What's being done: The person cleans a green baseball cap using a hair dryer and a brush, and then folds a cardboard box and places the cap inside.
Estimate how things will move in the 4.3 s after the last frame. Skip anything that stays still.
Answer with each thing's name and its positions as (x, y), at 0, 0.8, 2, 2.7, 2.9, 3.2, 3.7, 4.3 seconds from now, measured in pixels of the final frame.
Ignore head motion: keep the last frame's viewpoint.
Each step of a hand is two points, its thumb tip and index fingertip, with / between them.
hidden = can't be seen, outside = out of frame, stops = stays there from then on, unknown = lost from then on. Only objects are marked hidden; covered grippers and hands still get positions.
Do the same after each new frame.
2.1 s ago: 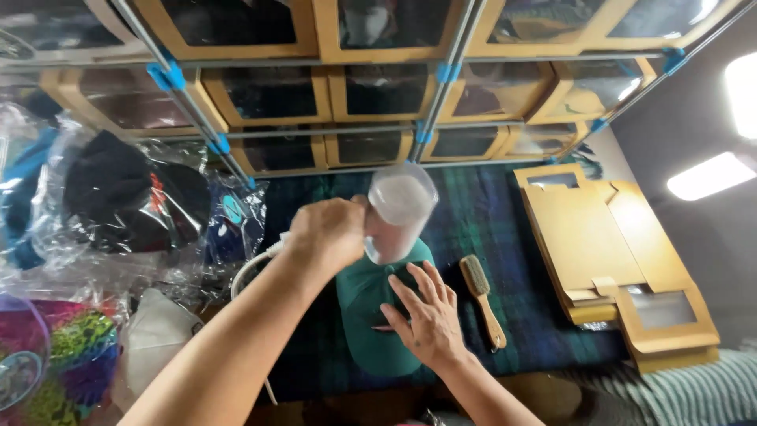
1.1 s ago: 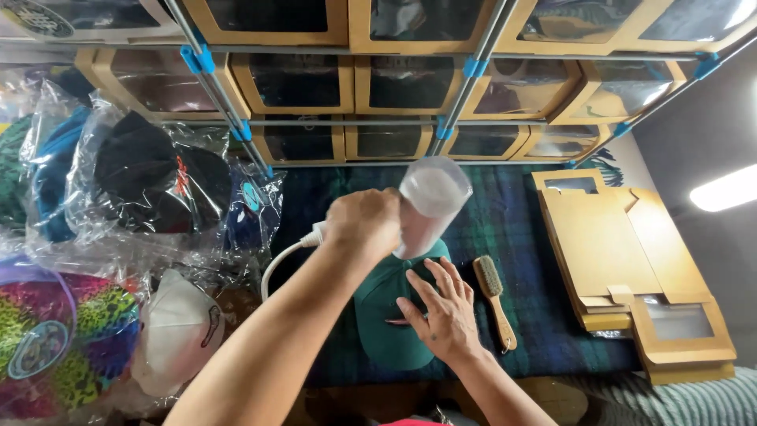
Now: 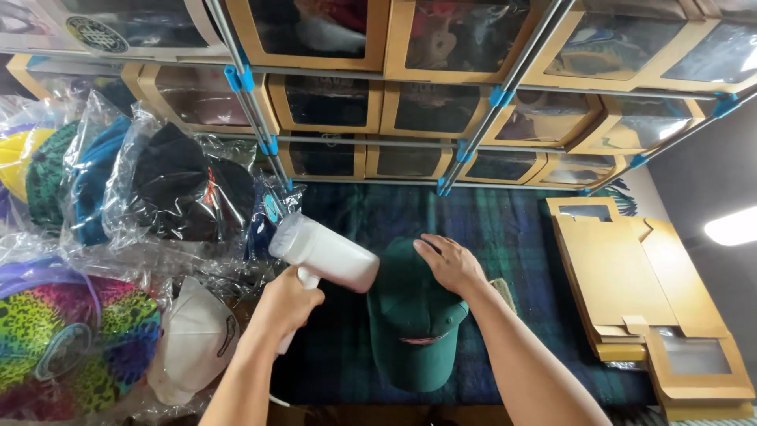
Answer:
white handheld dryer/steamer: (324, 256) (418, 225) (389, 211) (321, 287) (319, 306) (339, 249) (376, 206) (323, 335)
left hand: (326, 299)/(311, 284) (381, 249)/(380, 246) (366, 243)/(361, 235) (331, 322)/(324, 322) (325, 338)/(315, 336) (340, 294)/(326, 279) (362, 241)/(353, 239) (339, 361)/(333, 376)
right hand: (416, 244)/(422, 237) (429, 241)/(423, 250) (426, 233)/(428, 243) (427, 228)/(433, 237) (429, 227)/(432, 235) (433, 246)/(429, 247) (433, 238)/(431, 246) (434, 226)/(436, 247)

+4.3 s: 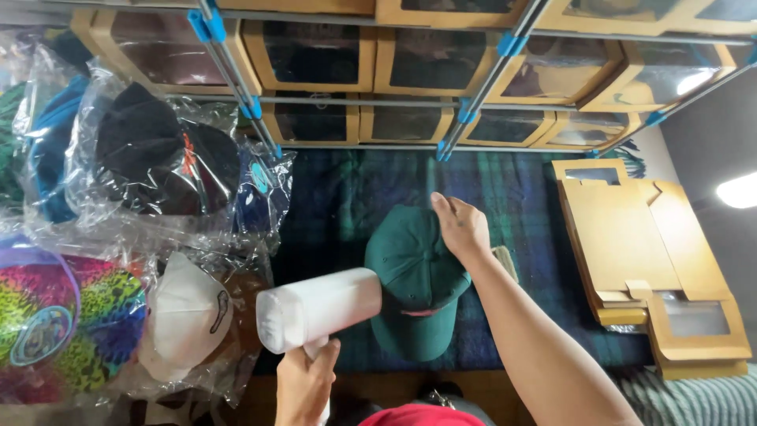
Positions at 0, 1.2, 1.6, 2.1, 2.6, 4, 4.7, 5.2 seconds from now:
white handheld dryer/steamer: (317, 310) (447, 319) (524, 306) (511, 263) (494, 221) (515, 282) (491, 177) (527, 288)
left hand: (334, 337)/(329, 351) (445, 354)/(427, 343) (421, 232)/(413, 210) (400, 212)/(395, 205) (408, 263)/(395, 235) (402, 268)/(386, 240) (409, 268)/(392, 240) (415, 229)/(402, 208)
right hand: (435, 197)/(436, 218) (432, 370)/(424, 337) (517, 338)/(518, 365) (512, 304)/(520, 302) (493, 258)/(508, 237) (517, 296)/(504, 316) (501, 190)/(500, 201) (535, 305)/(520, 324)

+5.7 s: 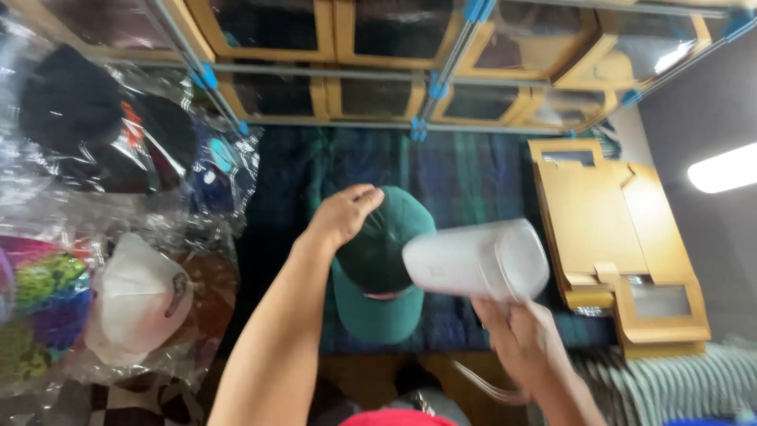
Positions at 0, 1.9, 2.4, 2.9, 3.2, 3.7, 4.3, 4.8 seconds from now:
white handheld dryer/steamer: (477, 263) (365, 347) (247, 260) (254, 261) (248, 255) stops
green baseball cap: (381, 263) (381, 263) (381, 263) (382, 262) (384, 266) (378, 217) (366, 161) (366, 168)
cardboard box with clear window: (615, 234) (615, 234) (615, 234) (615, 234) (615, 234) (615, 234) (615, 234) (593, 224)
left hand: (380, 190)/(373, 187) (368, 389)/(365, 357) (262, 271)/(266, 274) (278, 279)/(263, 285) (332, 242)/(332, 240) (329, 191)/(333, 187) (350, 173)/(329, 152) (527, 247)/(506, 226)
right hand: (480, 293)/(480, 316) (399, 369)/(406, 361) (310, 331)/(310, 303) (425, 231)/(427, 224) (428, 237)/(424, 229) (417, 183)/(421, 179) (462, 169)/(459, 170) (624, 234)/(652, 232)

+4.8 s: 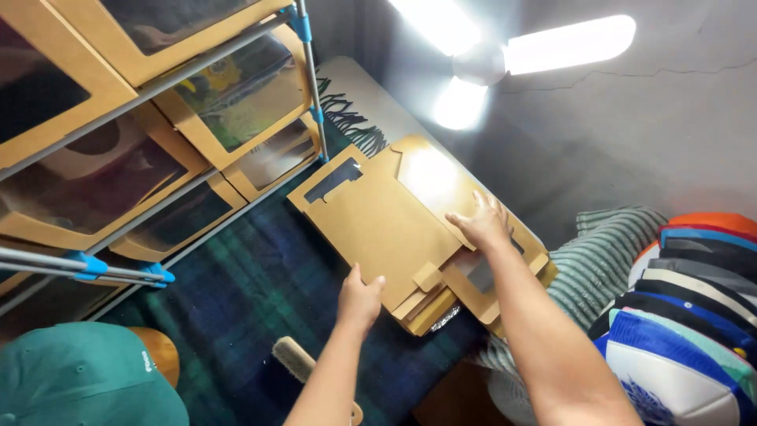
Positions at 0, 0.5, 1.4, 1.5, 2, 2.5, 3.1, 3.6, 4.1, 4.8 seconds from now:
cardboard box with clear window: (416, 227) (422, 236) outside outside outside outside outside outside outside outside
left hand: (381, 279)/(357, 264) (374, 283)/(359, 278) outside outside outside outside outside outside outside outside
right hand: (448, 216)/(475, 195) (467, 218)/(494, 197) (225, 379)/(207, 375) (203, 380)/(184, 381) outside outside outside (309, 401)/(321, 406) (269, 397)/(286, 387) outside/(230, 385)

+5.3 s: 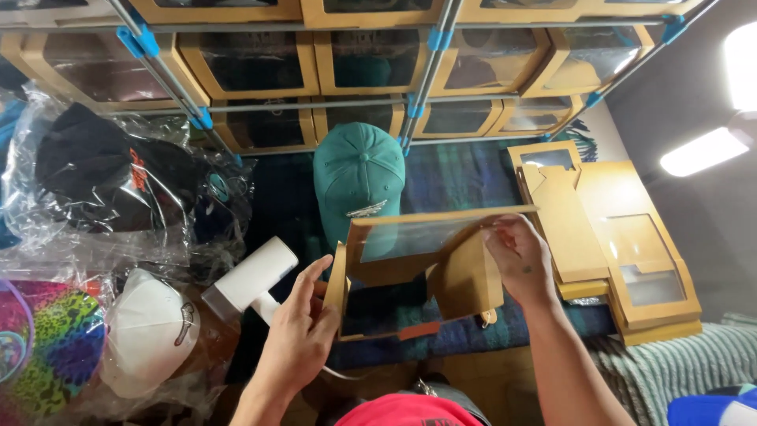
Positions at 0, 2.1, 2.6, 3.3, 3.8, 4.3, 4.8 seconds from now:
cardboard box with clear window: (420, 275) (471, 286) (434, 273) (432, 288) (426, 296) (406, 303) (408, 307)
left hand: (332, 307)/(329, 258) (359, 424)/(355, 410) (363, 316)/(366, 302) (365, 328)/(359, 304) (337, 295)/(362, 291) (345, 308)/(331, 314) (365, 311)/(332, 292)
right hand: (485, 236)/(487, 229) (574, 231)/(526, 201) (544, 234)/(519, 202) (512, 263)/(508, 217) (517, 277)/(512, 234) (497, 306)/(464, 291) (465, 318)/(473, 283)

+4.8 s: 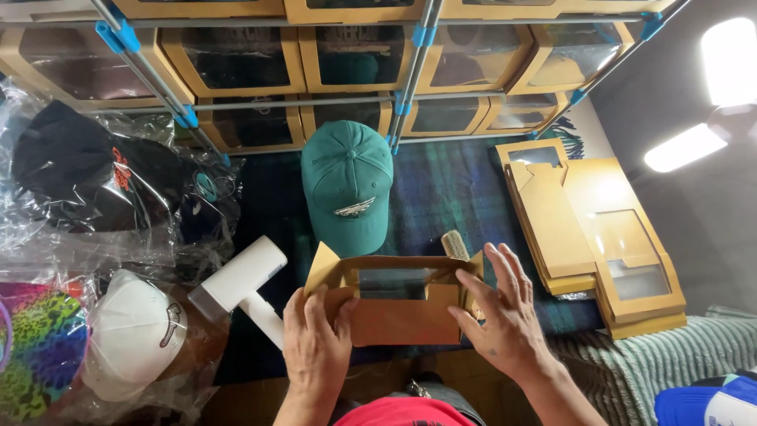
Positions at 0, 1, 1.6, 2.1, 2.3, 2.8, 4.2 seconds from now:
left hand: (353, 304)/(320, 286) (357, 318)/(370, 300) (402, 296)/(405, 245) (409, 305)/(401, 310) (406, 311)/(401, 313) (405, 313)/(405, 311) (375, 290)/(380, 266)
right hand: (454, 310)/(460, 275) (450, 298)/(451, 284) (425, 307)/(422, 275) (433, 292)/(424, 262) (434, 288)/(425, 264) (427, 288)/(425, 268) (382, 328)/(405, 320)

